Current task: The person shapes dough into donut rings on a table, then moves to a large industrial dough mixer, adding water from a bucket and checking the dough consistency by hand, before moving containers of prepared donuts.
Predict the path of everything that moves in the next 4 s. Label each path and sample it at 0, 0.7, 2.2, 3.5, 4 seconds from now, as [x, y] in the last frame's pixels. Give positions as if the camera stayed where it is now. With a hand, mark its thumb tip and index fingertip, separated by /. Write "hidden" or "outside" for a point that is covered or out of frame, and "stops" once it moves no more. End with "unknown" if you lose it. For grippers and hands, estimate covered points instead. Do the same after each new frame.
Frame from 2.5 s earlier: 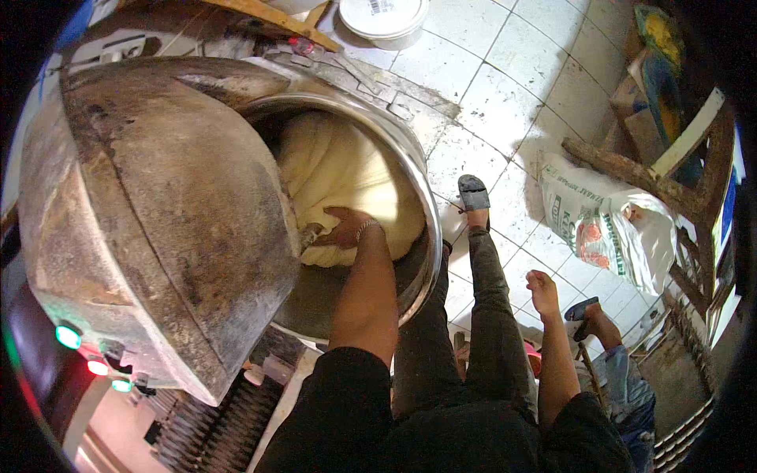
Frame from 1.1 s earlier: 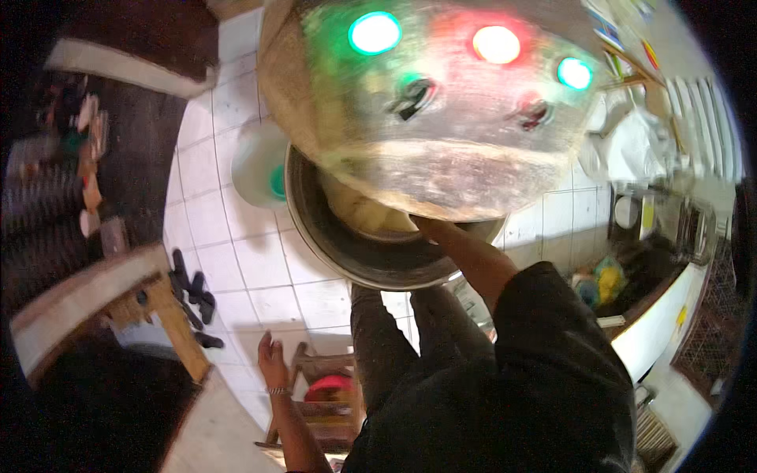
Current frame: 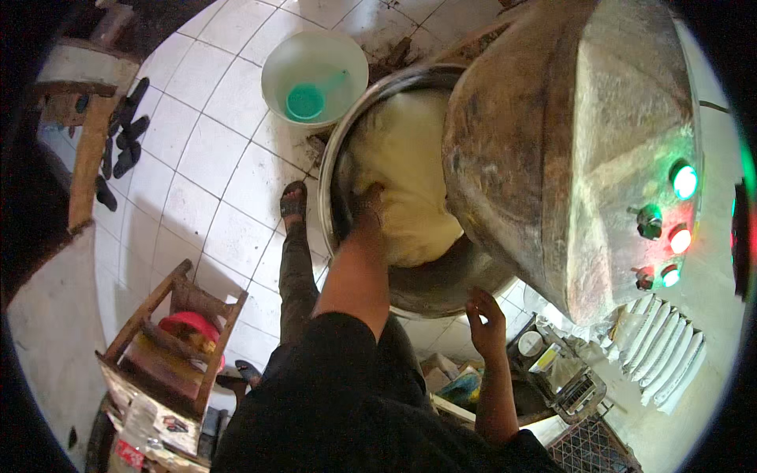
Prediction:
large mass of pale dough: [405, 177] [409, 165] [412, 177] [392, 183] [394, 190]
left hand: [364, 185]/[362, 187] [278, 328]/[272, 313] [273, 364]/[268, 359] [250, 365]/[246, 360] [226, 323]/[221, 319]
right hand: [462, 306]/[468, 288] [337, 196]/[336, 178] [402, 247]/[413, 248] [395, 256]/[390, 235] [263, 117]/[271, 121]

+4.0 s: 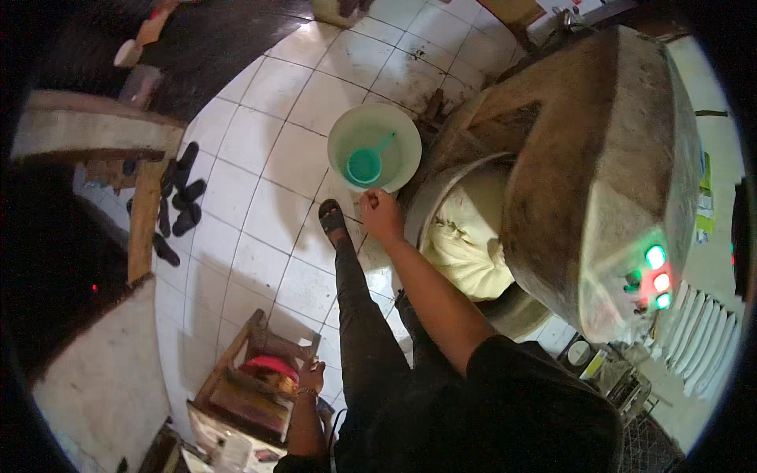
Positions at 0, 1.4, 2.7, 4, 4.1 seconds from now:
green plastic water dipper: [364, 166] [348, 226] [497, 330] stops
left hand: [319, 364]/[312, 361] [304, 241]/[303, 248] [261, 355]/[258, 351] [275, 335]/[273, 334] [273, 333]/[271, 332]
right hand: [358, 199]/[363, 200] [379, 250]/[379, 255] [525, 350]/[530, 347] [542, 342]/[528, 339] [537, 343]/[524, 340]

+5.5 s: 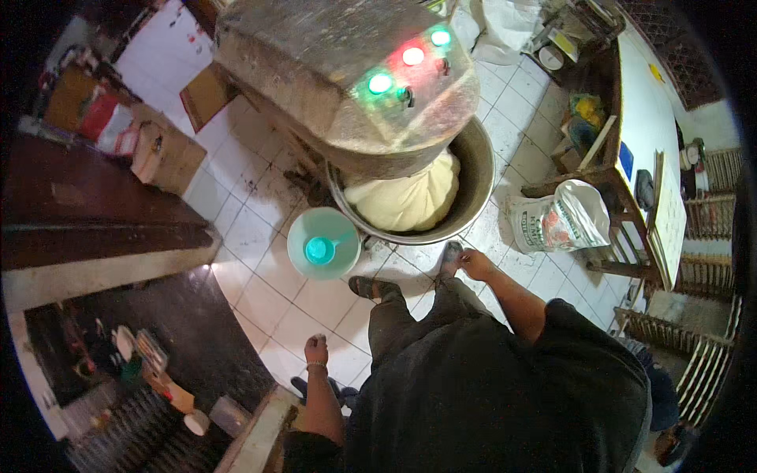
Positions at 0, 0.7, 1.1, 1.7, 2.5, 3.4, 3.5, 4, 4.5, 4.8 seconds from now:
large mass of pale dough: [405, 199] [430, 171] [418, 167] [402, 176] [430, 172] [419, 191] [419, 191] [419, 191] [405, 194] [398, 197]
left hand: [320, 336]/[318, 337] [433, 179]/[412, 185] [399, 159]/[386, 177] [410, 198]/[397, 196] [419, 189]/[397, 183] [466, 352]/[461, 354] [488, 349]/[482, 351] [514, 310]/[509, 312] [576, 252]/[573, 257] [581, 245]/[577, 249]
right hand: [453, 262]/[458, 260] [514, 333]/[512, 336] [539, 305]/[536, 312] [550, 261]/[548, 268] [553, 240]/[552, 248] [470, 174]/[466, 170] [470, 163]/[467, 161] [477, 156]/[463, 151] [435, 169]/[409, 158] [415, 196]/[397, 178]

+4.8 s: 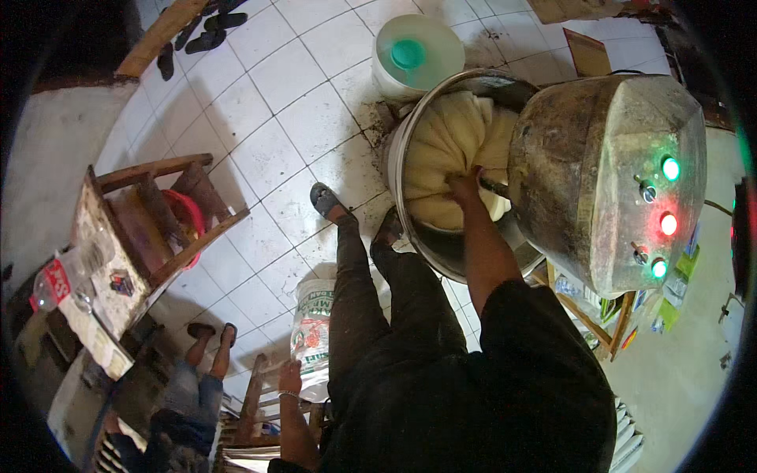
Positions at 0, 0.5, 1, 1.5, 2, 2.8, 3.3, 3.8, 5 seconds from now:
large mass of pale dough: [450, 156] [459, 156] [464, 161] [464, 163] [465, 166] [467, 154] [468, 157] [474, 176] [471, 194]
left hand: [296, 365]/[292, 359] [268, 315]/[265, 309] [262, 318]/[258, 312] [314, 347]/[307, 340] [320, 342]/[312, 336] [335, 355]/[328, 350] [327, 353]/[321, 348] [331, 342]/[327, 337] [294, 340]/[289, 334]
right hand: [441, 176]/[465, 167] [460, 211]/[479, 189] [447, 208]/[467, 186] [459, 218]/[473, 185] [452, 201]/[467, 181] [406, 183]/[399, 171] [416, 202]/[417, 185] [438, 238]/[445, 229] [473, 248]/[472, 233]

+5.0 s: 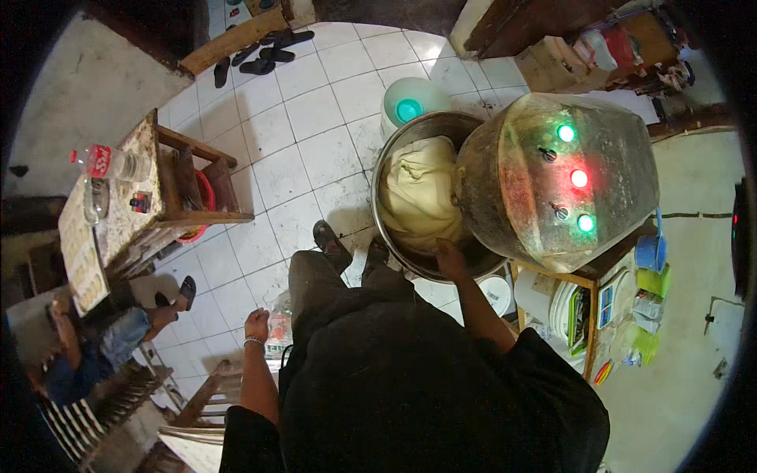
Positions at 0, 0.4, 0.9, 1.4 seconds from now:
left hand: [261, 317]/[258, 313] [244, 291]/[244, 289] [233, 241]/[231, 240] [274, 217]/[273, 213]
right hand: [430, 250]/[432, 240] [447, 260]/[450, 256] [421, 336]/[422, 334] [418, 342]/[416, 346]

